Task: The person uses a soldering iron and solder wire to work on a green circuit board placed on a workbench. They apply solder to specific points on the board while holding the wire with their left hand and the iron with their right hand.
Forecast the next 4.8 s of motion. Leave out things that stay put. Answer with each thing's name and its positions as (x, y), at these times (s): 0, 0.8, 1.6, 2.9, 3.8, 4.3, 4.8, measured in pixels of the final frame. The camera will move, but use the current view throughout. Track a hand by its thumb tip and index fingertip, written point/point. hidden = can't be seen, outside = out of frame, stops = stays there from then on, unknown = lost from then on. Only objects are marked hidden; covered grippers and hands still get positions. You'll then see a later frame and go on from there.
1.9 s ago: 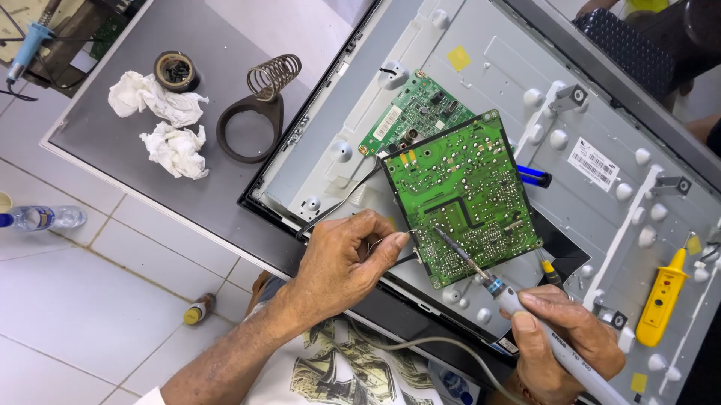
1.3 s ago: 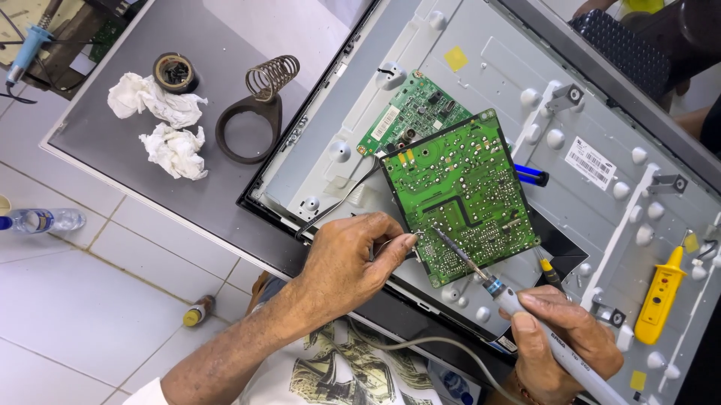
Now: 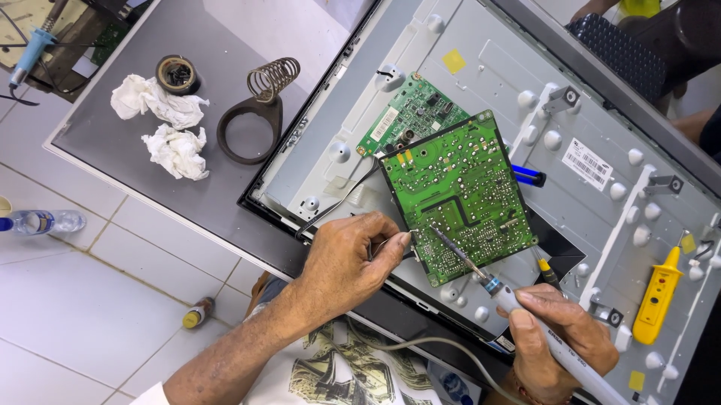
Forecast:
grey soldering iron with blue collar: (517, 309) (518, 311) (516, 309) (514, 306) (544, 326) (586, 331) (606, 315)
left hand: (405, 239)/(395, 248) (418, 235)/(402, 243) (420, 233)/(400, 242) (411, 233)/(394, 244) stops
right hand: (515, 309)/(525, 295) (519, 312)/(528, 297) (517, 310)/(526, 295) (513, 306)/(522, 294) (550, 332)/(556, 316) (611, 362)/(593, 315) (621, 343)/(612, 305)

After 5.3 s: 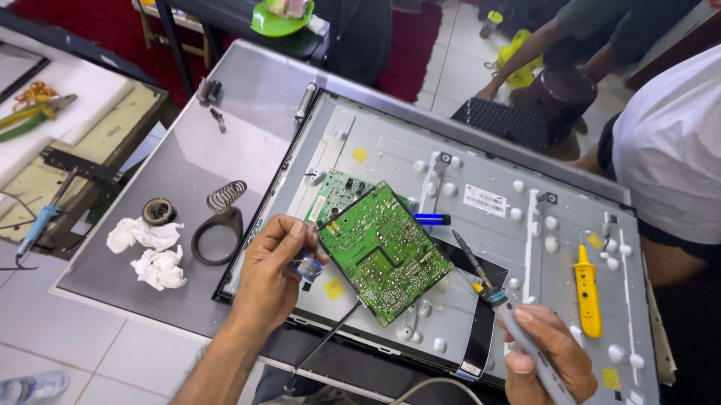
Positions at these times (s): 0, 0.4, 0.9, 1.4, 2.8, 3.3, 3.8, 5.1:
grey soldering iron with blue collar: (510, 322) (466, 334) (338, 227) (181, 295) (213, 260) (214, 266) stops
small blue solder spool: (308, 268) (257, 255) (284, 286) (173, 379) (148, 383) (241, 354) (381, 297) (379, 214)
left hand: (302, 230)/(304, 242) (263, 199)/(258, 215) (303, 233)/(305, 253) (182, 322)/(202, 318) (151, 332)/(166, 333) (239, 289)/(267, 275) (431, 264)/(419, 244) (393, 236)/(401, 237)
right hand: (511, 352)/(518, 316) (438, 359)/(473, 339) (302, 258)/(316, 216) (179, 312)/(157, 298) (220, 287)/(189, 264) outside/(237, 324) (399, 290)/(391, 280) (630, 249)/(633, 254)

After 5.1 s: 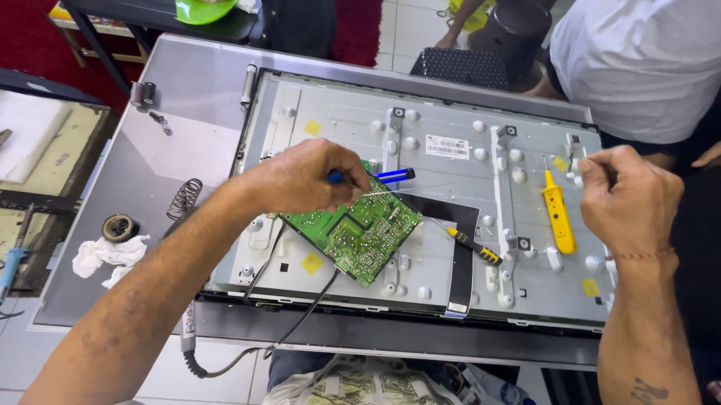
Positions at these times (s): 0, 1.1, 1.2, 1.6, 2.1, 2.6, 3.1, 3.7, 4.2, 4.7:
small blue solder spool: (336, 178) (376, 216) (381, 221) (330, 158) (502, 170) (622, 41) (612, 18) hidden hidden hidden
length of thin solder wire: hidden hidden hidden hidden hidden (599, 93) (577, 74) (499, 200) outside outside
left hand: (354, 197)/(363, 197) (418, 255)/(441, 252) (399, 176)/(411, 171) (343, 66)/(357, 72) (520, 159)/(498, 136) (209, 288)/(235, 191) (20, 343)/(30, 283) (231, 375)/(268, 240) outside outside
right hand: (589, 160)/(592, 165) (609, 352)/(570, 361) (507, 331)/(501, 335) (704, 305)/(664, 294) (498, 187)/(520, 173) (630, 39)/(633, 53) (617, 15)/(620, 21) (483, 259)/(454, 250) outside (457, 388)/(444, 369)

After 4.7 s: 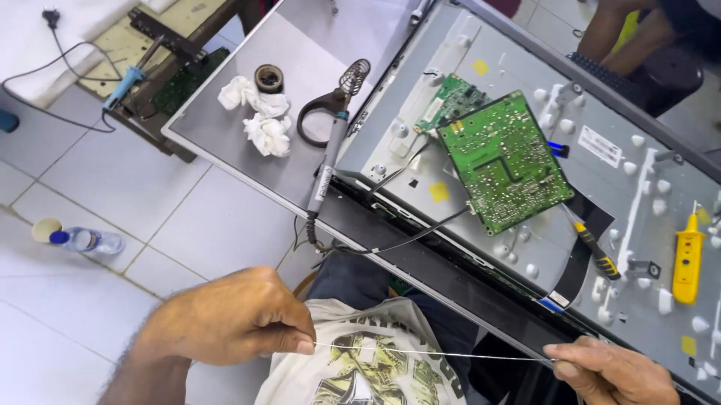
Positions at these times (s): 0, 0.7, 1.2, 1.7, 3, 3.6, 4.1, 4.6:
grey soldering iron with blue collar: (336, 135) (336, 135) (336, 135) (339, 135) (398, 143) (677, 294) (588, 307) (562, 326)
length of thin solder wire: (428, 353) (349, 315) (145, 208) (214, 180) (319, 108) (281, 207) (476, 299) (482, 302)
left hand: (316, 349)/(298, 352) (346, 334)/(360, 309) (140, 209)/(165, 190) (198, 199)/(214, 190) (306, 121)/(318, 125) (289, 167)/(298, 166) (440, 299)/(426, 313) (443, 300)/(442, 305)
right hand: (557, 364)/(548, 342) (343, 323)/(347, 320) (378, 206)/(385, 182) (339, 161)/(324, 142) (376, 131)/(377, 126) (666, 320)/(697, 295) (540, 317)/(578, 312) (525, 320)/(548, 324)

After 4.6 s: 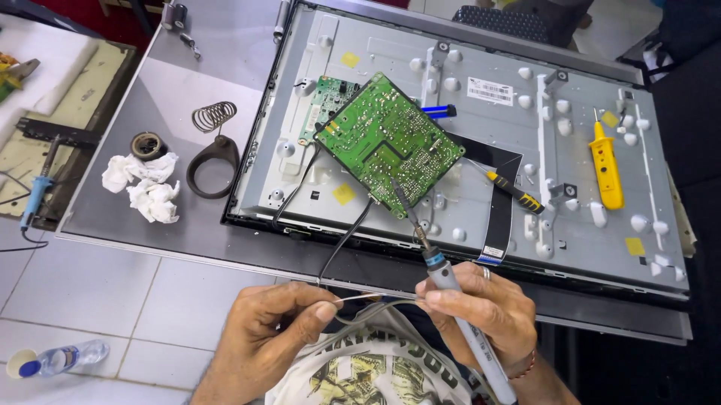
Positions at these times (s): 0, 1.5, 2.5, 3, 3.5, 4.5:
grey soldering iron with blue collar: (449, 290) (529, 218) (499, 177) (486, 181) (472, 171) (470, 170)
length of thin solder wire: (370, 296) (371, 215) (339, 165) (344, 164) stops
left hand: (331, 308)/(340, 311) (360, 226)/(365, 234) (356, 173)/(348, 162) (359, 176)/(351, 165) stops
right hand: (415, 298)/(427, 296) (534, 238)/(492, 229) (525, 182)/(508, 171) (510, 187)/(495, 174) (496, 175)/(481, 163) (491, 175)/(481, 164)

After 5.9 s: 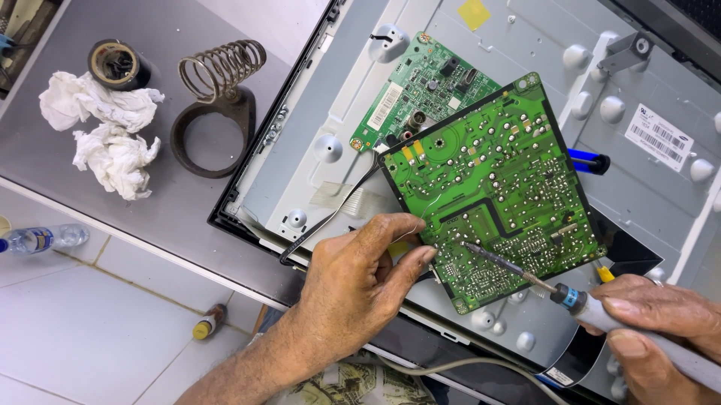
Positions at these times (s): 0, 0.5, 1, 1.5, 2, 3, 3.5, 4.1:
right hand: (617, 329)/(613, 298) (619, 329)/(615, 299) (619, 331)/(615, 299) (618, 331)/(612, 299) (634, 337)/(624, 306) (616, 331)/(620, 307) stops

